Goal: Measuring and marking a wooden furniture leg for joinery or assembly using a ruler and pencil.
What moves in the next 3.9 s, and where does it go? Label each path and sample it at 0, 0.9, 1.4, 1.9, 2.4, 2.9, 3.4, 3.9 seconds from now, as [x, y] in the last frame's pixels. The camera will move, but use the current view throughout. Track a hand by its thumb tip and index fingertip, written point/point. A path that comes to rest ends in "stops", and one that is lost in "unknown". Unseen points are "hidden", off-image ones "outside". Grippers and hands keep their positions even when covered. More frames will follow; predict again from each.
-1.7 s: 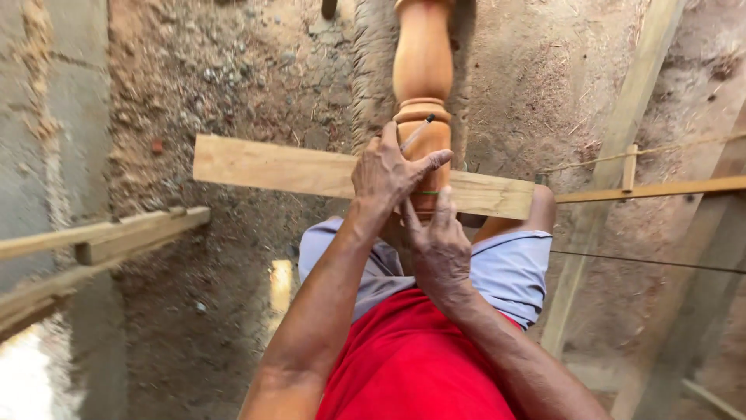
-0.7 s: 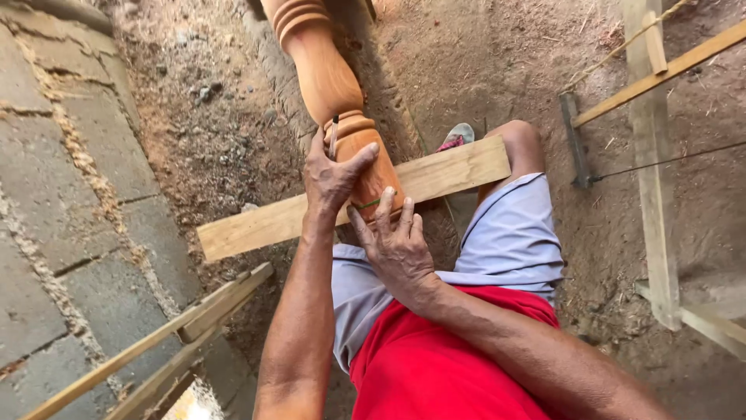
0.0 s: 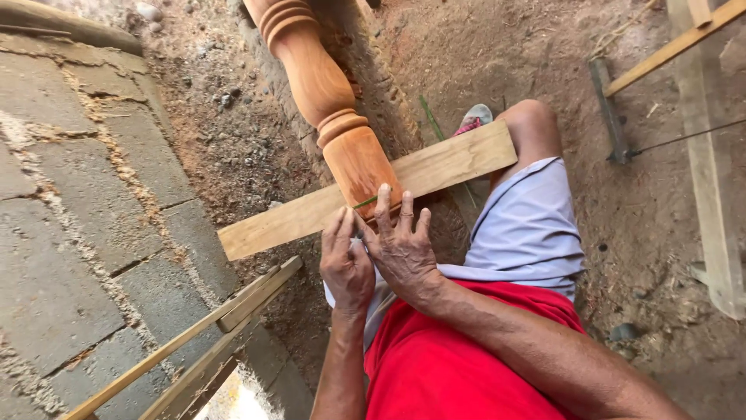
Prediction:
turned wooden furniture leg: [323, 91] [329, 87] [332, 86] [336, 83] [336, 85] [327, 88] [309, 99] [298, 112]
white pen with black cap: hidden [367, 235] [370, 231] hidden hidden hidden [367, 231] [342, 240]
left hand: [349, 242]/[348, 210] [362, 231]/[363, 201] [374, 226]/[366, 198] [377, 224]/[369, 196] [380, 223]/[367, 196] [365, 227]/[357, 201] [357, 230]/[355, 204] [350, 237]/[334, 214]
right hand: [369, 233]/[356, 202] [371, 239]/[362, 204] [373, 238]/[369, 211] [372, 237]/[375, 220] [373, 238]/[373, 223] [373, 241]/[368, 221] [380, 233]/[369, 208] [380, 236]/[347, 215]

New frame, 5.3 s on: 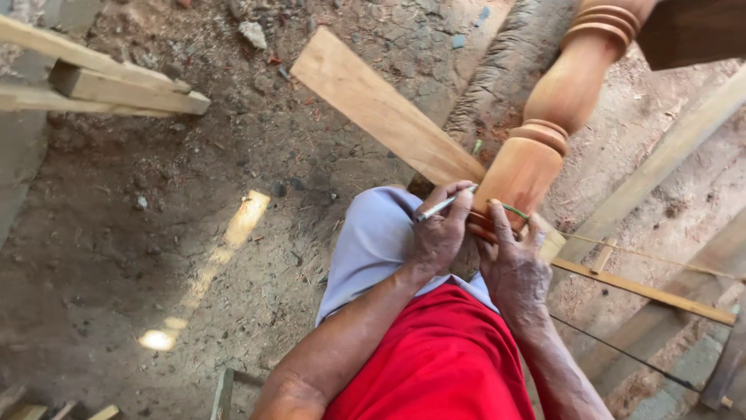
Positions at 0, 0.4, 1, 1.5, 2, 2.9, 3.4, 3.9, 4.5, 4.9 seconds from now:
turned wooden furniture leg: [561, 99] [581, 103] [597, 101] [615, 101] [611, 102] [615, 107] [616, 108] [617, 109] [620, 99] [608, 91]
white pen with black cap: [445, 203] [472, 213] [512, 228] [520, 221] [520, 218] [527, 222] [528, 221] [524, 220] [512, 224] [489, 182]
thin green strip: [515, 210] [527, 202] [519, 196] [527, 191] [525, 186] [529, 190] [530, 190] [529, 195] [538, 196] [526, 190]
left hand: [468, 196]/[469, 191] [500, 199]/[506, 178] [500, 220]/[533, 204] [516, 222]/[540, 195] [514, 216]/[538, 192] [520, 222]/[547, 198] [520, 222]/[547, 199] [521, 220]/[540, 197] [508, 214]/[532, 187] [512, 189]/[513, 170]
right hand: [479, 242]/[497, 201] [484, 229]/[505, 195] [484, 215]/[521, 194] [483, 213]/[529, 194] [479, 218]/[521, 195] [482, 221]/[524, 196] [482, 221]/[526, 197] [489, 221]/[533, 202] [509, 225]/[534, 194] [502, 227]/[521, 201]

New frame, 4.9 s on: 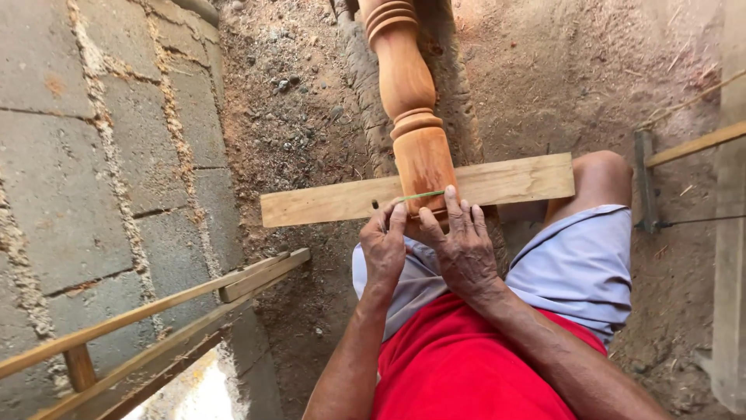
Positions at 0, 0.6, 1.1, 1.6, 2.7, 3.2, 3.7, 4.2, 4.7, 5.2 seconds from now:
turned wooden furniture leg: [408, 90] [398, 96] [401, 96] [400, 95] [371, 107] [364, 108] [360, 110] [354, 115] stops
white pen with black cap: [380, 216] [375, 207] [384, 206] [392, 203] [375, 216] [391, 224] stops
thin green strip: [423, 195] [426, 195] [436, 195] [441, 192] [427, 190] [423, 189] [420, 189] [415, 191] stops
left hand: [403, 206]/[399, 191] [405, 198]/[411, 200] [411, 197]/[416, 199] [419, 195]/[425, 199] [366, 214]/[386, 202] [392, 213]/[394, 208] stops
right hand: [436, 231]/[423, 207] [434, 234]/[427, 201] [427, 237]/[419, 201] [428, 236]/[416, 200] [439, 232]/[410, 196] [437, 229]/[408, 195] [432, 229]/[405, 195] stops

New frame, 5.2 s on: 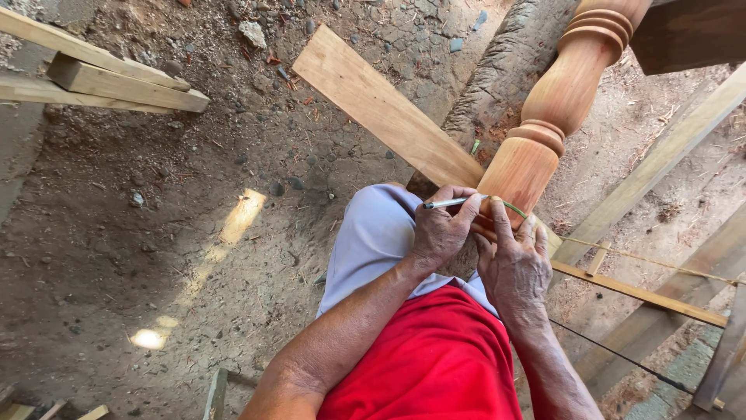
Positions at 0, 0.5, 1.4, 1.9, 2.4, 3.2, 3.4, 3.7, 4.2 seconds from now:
turned wooden furniture leg: [559, 100] [541, 97] [535, 100] [546, 93] [549, 96] [560, 88] [561, 87] [569, 86] [600, 106]
white pen with black cap: [453, 202] [442, 201] [441, 201] [448, 198] [448, 199] [469, 178] [478, 169] [479, 160] [442, 142]
thin green strip: [514, 209] [501, 206] [499, 208] [507, 202] [509, 205] [514, 198] [517, 197] [516, 192] [500, 153]
left hand: [477, 198]/[474, 194] [463, 194]/[461, 191] [462, 196]/[459, 194] [469, 193]/[468, 189] [471, 194]/[470, 190] [481, 175]/[477, 175] [511, 187]/[493, 182] [507, 184]/[498, 188] [481, 150]/[479, 155]
right hand: [480, 240]/[497, 199] [466, 235]/[483, 196] [462, 238]/[481, 197] [470, 234]/[488, 193] [472, 234]/[490, 194] [476, 229]/[505, 197] [476, 227]/[508, 196] [478, 221]/[509, 191] [485, 201]/[530, 193]

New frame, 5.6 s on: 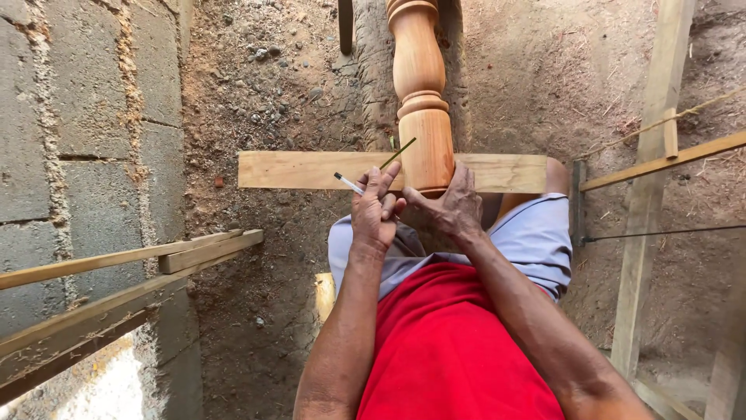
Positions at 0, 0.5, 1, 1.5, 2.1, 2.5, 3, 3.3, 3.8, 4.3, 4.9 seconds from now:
turned wooden furniture leg: [420, 75] [434, 48] [432, 41] [424, 65] [422, 75] [416, 71] [436, 29] [435, 7] [432, 11] [423, 58] [422, 68]
white pen with black cap: [351, 184] [341, 183] [336, 182] [323, 185] [336, 168] [334, 177] [326, 170] [318, 167] [314, 169] [311, 170] [356, 138]
thin green strip: [397, 153] [384, 149] [384, 134] [375, 146] [392, 138] [387, 145] [379, 123] [371, 118] [368, 121] [367, 131] [416, 134]
left hand: [371, 170]/[380, 169] [358, 167]/[367, 168] [352, 163]/[361, 163] [346, 169]/[353, 169] [363, 154]/[367, 157] [358, 162]/[363, 164] [346, 150]/[353, 153] [339, 144]/[347, 145] [335, 146]/[343, 147] [337, 149]/[344, 154] [384, 134]/[385, 141]
right hand: [408, 194]/[458, 160] [416, 164]/[459, 147] [415, 160]/[462, 142] [406, 189]/[456, 158] [408, 200]/[456, 163] [407, 202]/[446, 172] [426, 143]/[436, 152] [424, 134]/[435, 143] [423, 129]/[434, 139] [412, 190]/[450, 177] [413, 200]/[461, 170]

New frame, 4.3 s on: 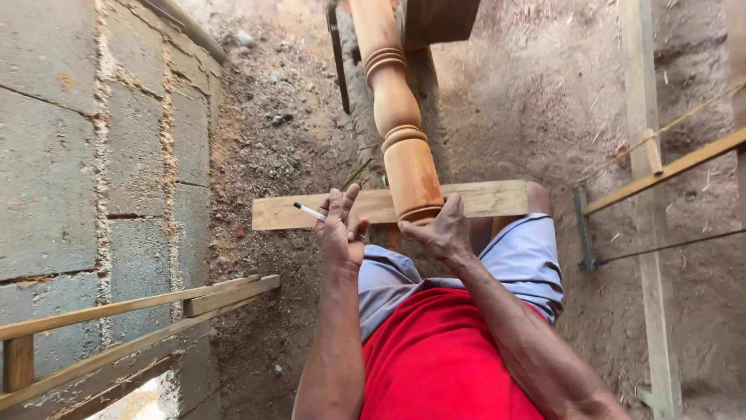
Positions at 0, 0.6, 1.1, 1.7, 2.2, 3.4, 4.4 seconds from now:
turned wooden furniture leg: [397, 107] [399, 115] [412, 113] [415, 122] [415, 124] [404, 127] [397, 131]
white pen with black cap: [311, 212] [349, 181] [360, 186] [366, 190] [365, 194] [360, 207] [377, 207]
thin green strip: [357, 174] [403, 170] [411, 179] [413, 183] [413, 186] [414, 191] [431, 182]
left hand: [332, 192]/[339, 195] [373, 174]/[376, 180] [388, 180]/[389, 183] [392, 184]/[393, 185] [389, 188]/[391, 190] [383, 198]/[385, 203] [402, 192]/[405, 196]
right hand: [402, 220]/[440, 205] [406, 229]/[446, 197] [405, 212]/[442, 177] [410, 217]/[440, 171] [411, 218]/[442, 172] [412, 226]/[438, 174] [415, 190]/[446, 180]

